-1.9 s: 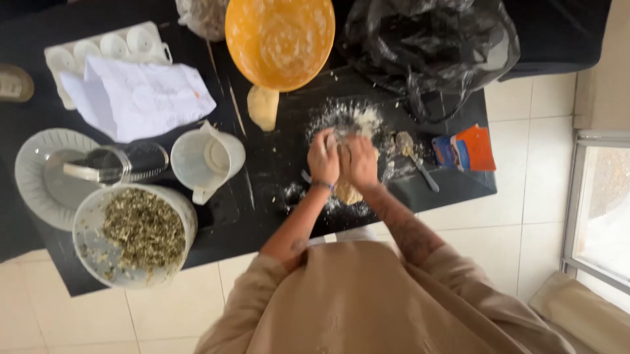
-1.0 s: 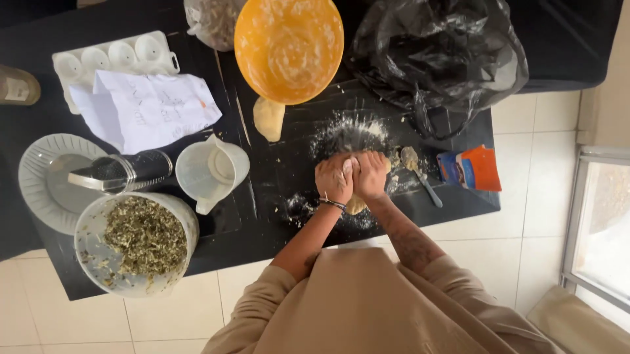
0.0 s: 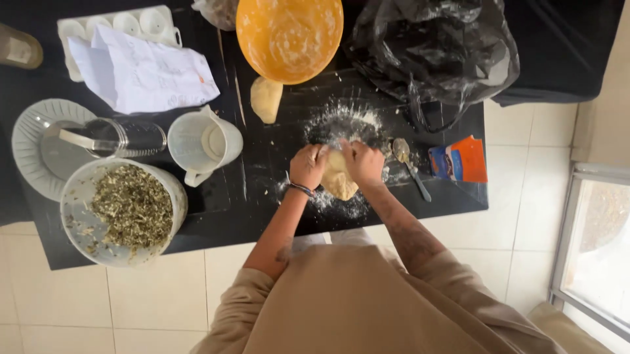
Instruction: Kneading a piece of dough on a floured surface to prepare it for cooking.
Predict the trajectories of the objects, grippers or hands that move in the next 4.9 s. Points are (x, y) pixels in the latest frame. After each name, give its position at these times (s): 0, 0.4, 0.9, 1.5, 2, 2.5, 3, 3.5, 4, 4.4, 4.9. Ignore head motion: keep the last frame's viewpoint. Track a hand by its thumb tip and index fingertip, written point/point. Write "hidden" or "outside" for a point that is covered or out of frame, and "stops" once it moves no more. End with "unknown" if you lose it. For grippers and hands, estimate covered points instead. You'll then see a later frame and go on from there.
large piece of pale yellow dough: (339, 174) (342, 164) (344, 170) (340, 161) (346, 165) (340, 151) (350, 157) (338, 163) (342, 169) (351, 168) (350, 170)
left hand: (323, 143)/(325, 142) (327, 133)/(323, 129) (328, 141)/(331, 142) (300, 157)/(304, 148) (317, 148)/(324, 146) (307, 156)/(300, 145) (341, 164)/(337, 143) (344, 176)/(350, 153) (359, 159)/(350, 138) (344, 117)/(338, 100) (339, 160)/(337, 149)
right hand: (345, 140)/(351, 150) (339, 124)/(348, 108) (356, 156)/(351, 150) (323, 127)/(325, 115) (347, 167)/(349, 161) (299, 121)/(297, 111) (355, 155)/(370, 140) (370, 159)/(378, 148) (354, 139)/(335, 133) (340, 148)/(334, 137) (344, 159)/(344, 145)

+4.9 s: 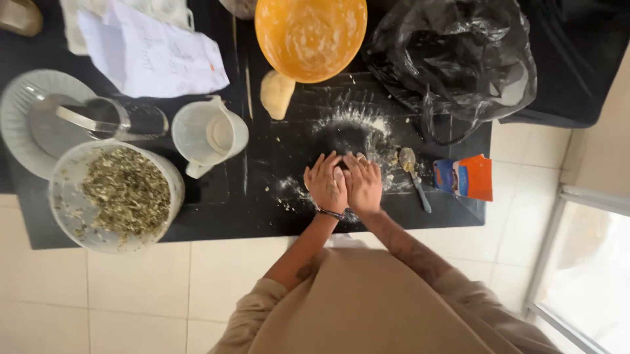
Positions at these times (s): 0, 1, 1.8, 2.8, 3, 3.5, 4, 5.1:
large piece of pale yellow dough: (350, 179) (347, 182) (342, 194) (346, 192) (349, 200) (340, 185) (333, 171) (352, 186)
left hand: (341, 168)/(340, 157) (335, 166)/(321, 162) (346, 192)/(329, 161) (342, 168)/(340, 154) (342, 157)/(333, 135) (351, 175)/(348, 173) (350, 138)/(341, 110) (342, 153)/(349, 157)
right hand: (346, 167)/(348, 154) (352, 184)/(367, 176) (331, 159)/(335, 151) (346, 165)/(346, 153) (346, 155)/(348, 139) (355, 176)/(356, 176) (352, 143)/(360, 146) (363, 161)/(354, 153)

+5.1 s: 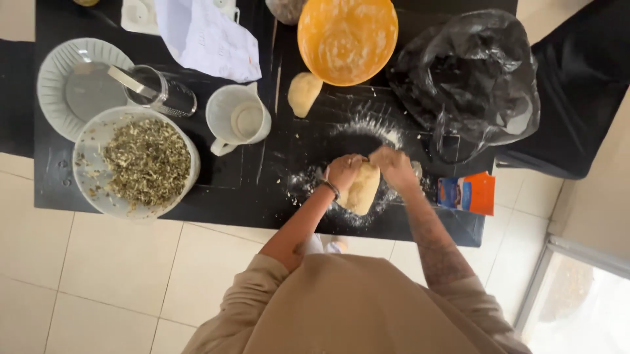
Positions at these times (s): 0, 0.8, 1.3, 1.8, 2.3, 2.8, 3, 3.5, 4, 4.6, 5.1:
large piece of pale yellow dough: (358, 186) (351, 185) (359, 187) (353, 174) (366, 184) (352, 170) (355, 166) (368, 179) (362, 187) (355, 172) (360, 167)
left hand: (353, 155)/(358, 161) (343, 134)/(335, 121) (308, 176)/(317, 173) (305, 173)/(314, 168) (301, 186)/(302, 176) (340, 178)/(330, 173) (343, 165)/(330, 164) (364, 181)/(363, 160) (375, 153)/(368, 135) (347, 150)/(352, 148) (337, 139)/(332, 130)
right hand: (373, 161)/(365, 153) (341, 154)/(343, 132) (322, 182)/(326, 166) (328, 168)/(332, 150) (320, 200)/(321, 187) (345, 137)/(348, 130) (363, 170)/(376, 146) (368, 154)/(375, 140) (348, 164)/(350, 139) (352, 165)/(354, 161) (338, 143)/(341, 122)

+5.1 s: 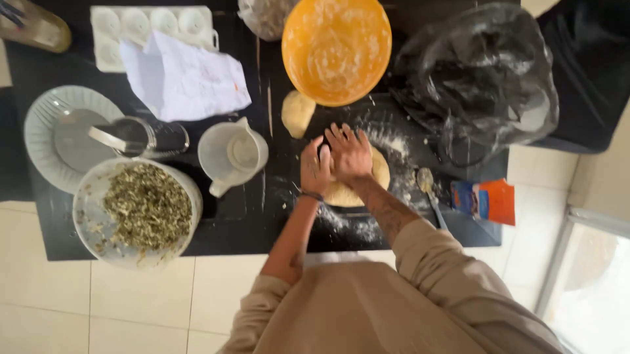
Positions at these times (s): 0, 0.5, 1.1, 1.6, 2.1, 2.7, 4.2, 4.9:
large piece of pale yellow dough: (354, 179) (357, 199) (352, 172) (346, 191) (348, 205) (352, 202) (348, 203) (344, 191)
left hand: (327, 154)/(321, 143) (352, 180)/(349, 184) (338, 185)/(318, 171) (336, 191)/(318, 179) (336, 188)/(335, 163) (346, 165)/(328, 143) (339, 179)/(337, 186) (358, 156)/(353, 134)
right hand: (329, 157)/(329, 134) (353, 204)/(353, 192) (330, 150)/(333, 135) (358, 198)/(374, 174) (342, 157)/(339, 148) (334, 167)/(334, 145) (358, 193)/(355, 189) (359, 203)/(372, 200)

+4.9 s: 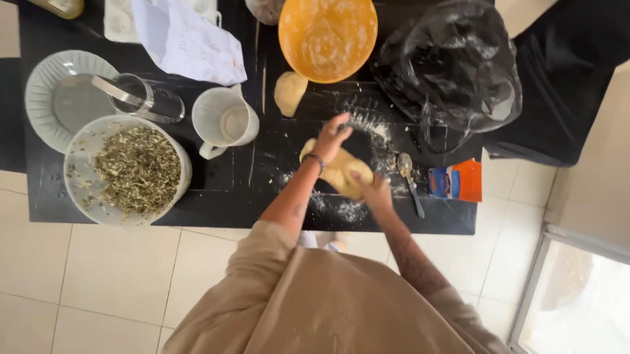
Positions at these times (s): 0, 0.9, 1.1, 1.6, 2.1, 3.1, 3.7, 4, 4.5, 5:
large piece of pale yellow dough: (338, 169) (344, 192) (341, 193) (342, 196) (335, 188) (337, 185) (331, 165) (329, 183) (336, 189) (331, 191)
left hand: (353, 133)/(349, 115) (340, 163)/(351, 164) (329, 160)/(342, 168) (334, 161)/(328, 142) (332, 167)/(331, 167) (340, 180)/(338, 171) (351, 146)/(348, 129) (330, 131)/(335, 118) (296, 161)/(310, 159) (296, 163)/(316, 161)
right hand: (351, 181)/(364, 183) (350, 178)/(345, 166) (334, 150)/(338, 141) (321, 172)/(323, 148) (335, 179)/(335, 174) (345, 178)/(348, 177) (345, 168)/(356, 159) (338, 192)/(356, 188) (325, 177)/(322, 170) (319, 175)/(320, 161)

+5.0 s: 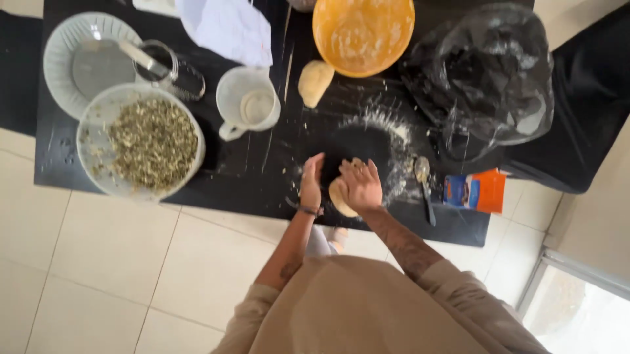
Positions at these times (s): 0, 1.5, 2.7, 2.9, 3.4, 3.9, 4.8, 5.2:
large piece of pale yellow dough: (349, 195) (352, 173) (361, 167) (365, 166) (363, 192) (359, 196) (355, 202) (354, 199)
left hand: (315, 161)/(336, 162) (305, 169)/(312, 163) (345, 176)/(330, 166) (352, 176)/(339, 168) (367, 173)/(360, 156) (366, 179)/(362, 161) (360, 189)/(354, 186) (361, 180)/(355, 159)
right hand: (339, 177)/(342, 163) (324, 160)/(327, 143) (340, 151)/(345, 130) (368, 169)/(383, 144) (388, 182)/(397, 180) (349, 184)/(351, 167) (363, 187)/(364, 187) (364, 175)/(367, 163)

